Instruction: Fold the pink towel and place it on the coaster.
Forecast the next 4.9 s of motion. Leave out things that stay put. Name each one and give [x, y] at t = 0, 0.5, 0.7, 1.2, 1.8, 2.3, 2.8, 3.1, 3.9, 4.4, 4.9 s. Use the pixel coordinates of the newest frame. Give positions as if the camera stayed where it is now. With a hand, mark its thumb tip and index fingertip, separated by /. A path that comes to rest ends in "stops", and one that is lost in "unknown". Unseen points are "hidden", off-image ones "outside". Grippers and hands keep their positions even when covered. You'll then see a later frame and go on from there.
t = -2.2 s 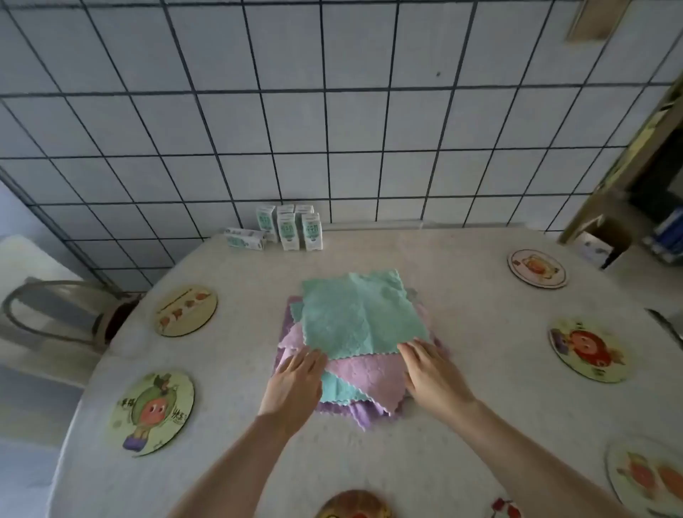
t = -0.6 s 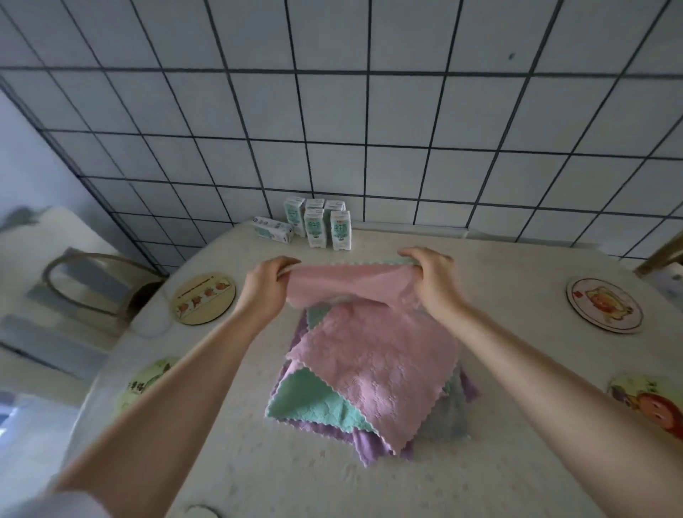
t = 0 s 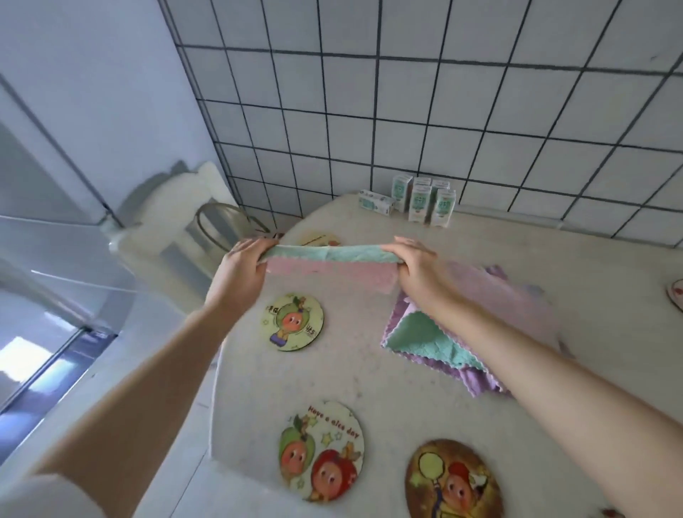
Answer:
two-sided pink and green towel: [332, 264] [310, 399] [311, 423] [308, 414] [310, 395] [310, 392] [310, 392] [310, 392] [310, 391] [301, 419] [298, 457]
left hand: [266, 258]/[273, 240] [244, 459]/[261, 433] [246, 496]/[261, 472] [245, 433]/[241, 436] [248, 379]/[251, 384] [249, 369]/[250, 380] [314, 429]/[319, 402] [303, 461]/[300, 421] [265, 465]/[262, 421] [306, 486]/[303, 431] [291, 509]/[303, 477]
right hand: [406, 266]/[384, 246] [393, 444]/[365, 419] [401, 485]/[371, 459] [380, 422]/[376, 415] [370, 365]/[368, 365] [370, 361]/[373, 369] [354, 433]/[335, 401] [373, 452]/[350, 420] [385, 431]/[368, 418] [341, 490]/[321, 477] [357, 482]/[321, 458]

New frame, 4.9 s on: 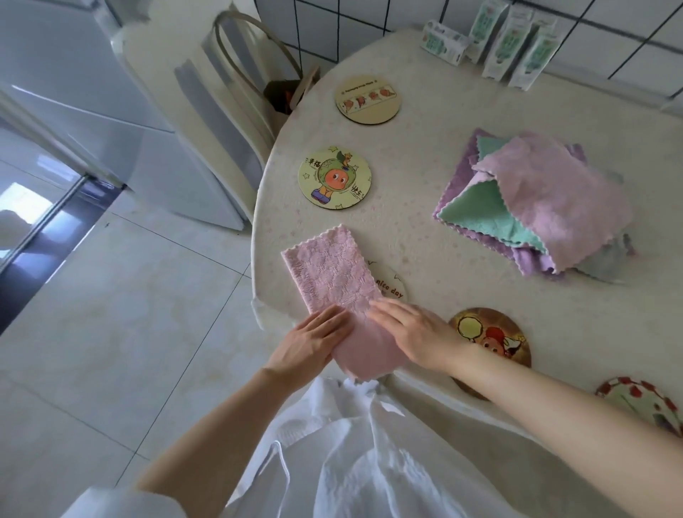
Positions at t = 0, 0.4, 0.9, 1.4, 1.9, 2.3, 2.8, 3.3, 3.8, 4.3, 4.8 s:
two-sided pink and green towel: [347, 303] [346, 298] [327, 265] [326, 266] [324, 264] [323, 266] [330, 233] [360, 95] [367, 95] stops
left hand: [342, 342]/[351, 320] [335, 331]/[351, 311] [309, 270]/[312, 283] [307, 278]/[310, 286] [315, 284]/[300, 258] [294, 270]/[279, 264] [315, 225]/[313, 233] [342, 91]/[340, 91] [345, 90]/[337, 91] [341, 104]/[337, 100] [431, 163]/[435, 158]
right hand: [404, 329]/[372, 306] [406, 314]/[359, 303] [352, 254]/[372, 260] [347, 253]/[362, 260] [351, 266]/[365, 247] [361, 268]/[367, 260] [364, 242]/[365, 242] [390, 106]/[392, 105] [394, 103]/[399, 99] [423, 122]/[422, 120] [506, 191]/[504, 182]

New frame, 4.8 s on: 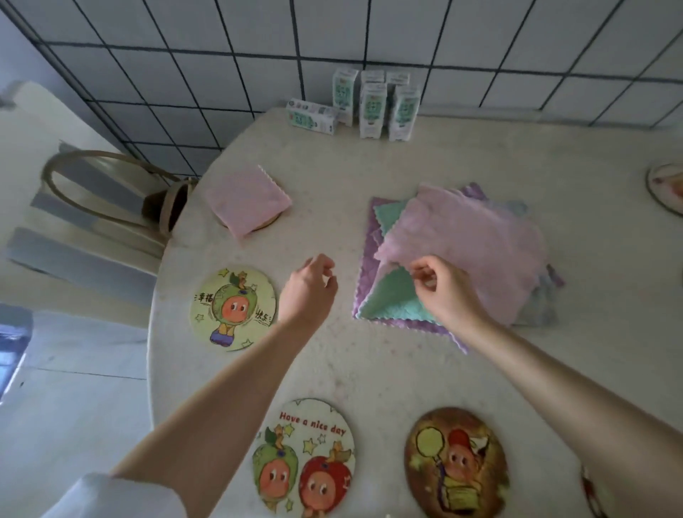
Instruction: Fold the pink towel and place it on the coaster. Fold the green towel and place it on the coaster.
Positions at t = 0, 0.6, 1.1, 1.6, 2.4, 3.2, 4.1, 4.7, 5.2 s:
two-sided pink and green towel: [470, 248] [453, 244] [457, 233] [468, 192] [282, 284] [287, 417] [288, 391] [282, 393] [276, 397]
left hand: [329, 275]/[332, 266] [427, 293]/[454, 271] [406, 255]/[431, 238] [405, 175]/[414, 163] [153, 333]/[175, 311] outside/[207, 510] [198, 382]/[200, 384] [214, 414]/[211, 394] [255, 483]/[257, 436]
right hand: [417, 282]/[412, 272] [493, 332]/[489, 317] [535, 259]/[535, 257] [583, 149]/[579, 154] [364, 312]/[368, 309] [376, 488]/[372, 483] [354, 345]/[356, 348] [349, 375]/[347, 359] [361, 446]/[328, 424]

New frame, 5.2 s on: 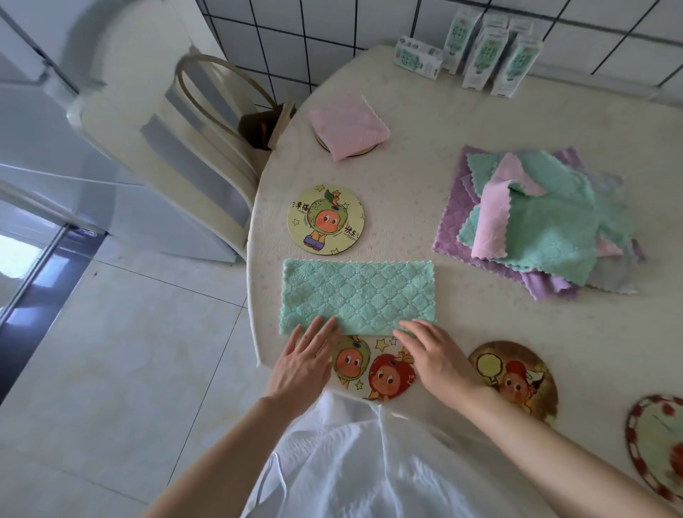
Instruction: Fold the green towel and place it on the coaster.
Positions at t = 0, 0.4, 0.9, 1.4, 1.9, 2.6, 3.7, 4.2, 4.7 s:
two-sided pink and green towel: [357, 297] [358, 297] [356, 303] [342, 332] [351, 343] [323, 321] [323, 316] [323, 320] [324, 238]
left hand: [331, 360]/[337, 325] [302, 367]/[301, 327] [294, 358]/[294, 319] [367, 387]/[370, 363] [350, 386]/[359, 364] [307, 339]/[313, 338] [308, 340]/[296, 314] [284, 323]/[280, 311] [292, 246]/[287, 235]
right hand: [425, 353]/[398, 329] [436, 351]/[415, 330] [427, 349]/[411, 343] [395, 387]/[383, 382] [426, 342]/[375, 346] [347, 301]/[366, 305] [349, 315]/[354, 285] [358, 316]/[360, 302] [363, 245]/[365, 236]

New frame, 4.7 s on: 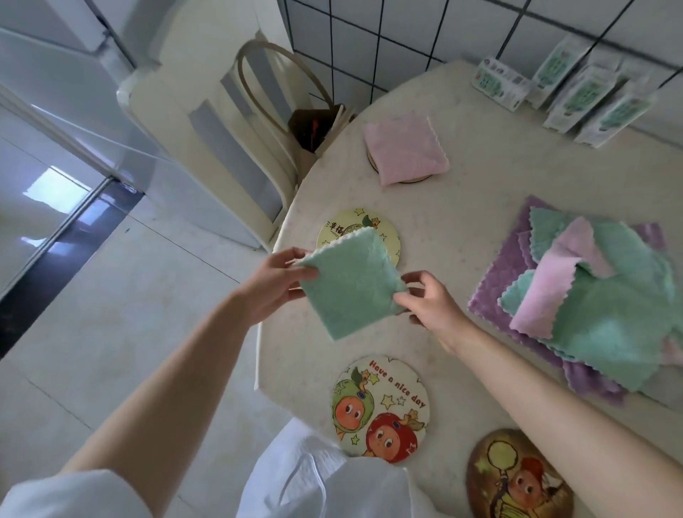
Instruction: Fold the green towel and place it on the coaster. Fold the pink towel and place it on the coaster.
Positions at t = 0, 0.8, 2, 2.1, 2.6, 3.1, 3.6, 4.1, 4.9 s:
two-sided pink and green towel: [353, 282] [359, 247] stops
two-sided pink and green towel: [598, 301] [598, 301] [604, 292] [598, 291] [600, 291] [629, 232] [583, 256] [456, 408] [445, 402]
left hand: [317, 278]/[314, 265] [319, 231]/[310, 229] [580, 351]/[590, 351] [559, 343]/[572, 344] [505, 303]/[520, 303] [565, 196]/[555, 199] [513, 208]/[499, 210] [369, 447]/[366, 426] [369, 359]/[370, 370]
right hand: [394, 293]/[398, 281] [396, 257]/[401, 264] [617, 405]/[625, 374] [612, 401]/[623, 375] [647, 364]/[651, 365] outside outside [536, 511]/[534, 499] [550, 433]/[547, 431]

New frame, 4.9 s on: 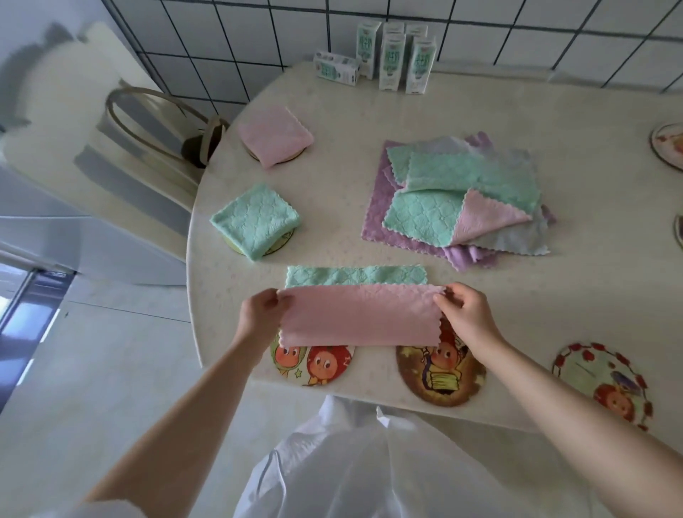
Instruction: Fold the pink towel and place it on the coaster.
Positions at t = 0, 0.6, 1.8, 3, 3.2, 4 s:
two-sided pink and green towel: [360, 312] [357, 301] [357, 298] [366, 305] [381, 325] [361, 324]
left hand: [285, 299]/[289, 309] [289, 273]/[293, 279] [315, 357]/[316, 321] [408, 338]/[400, 313] [421, 363]/[419, 336] [362, 341]/[370, 344]
right hand: [436, 297]/[434, 297] [421, 273]/[425, 274] [439, 350]/[412, 328] [430, 340]/[420, 341] [442, 328]/[424, 327] [394, 316]/[394, 317]

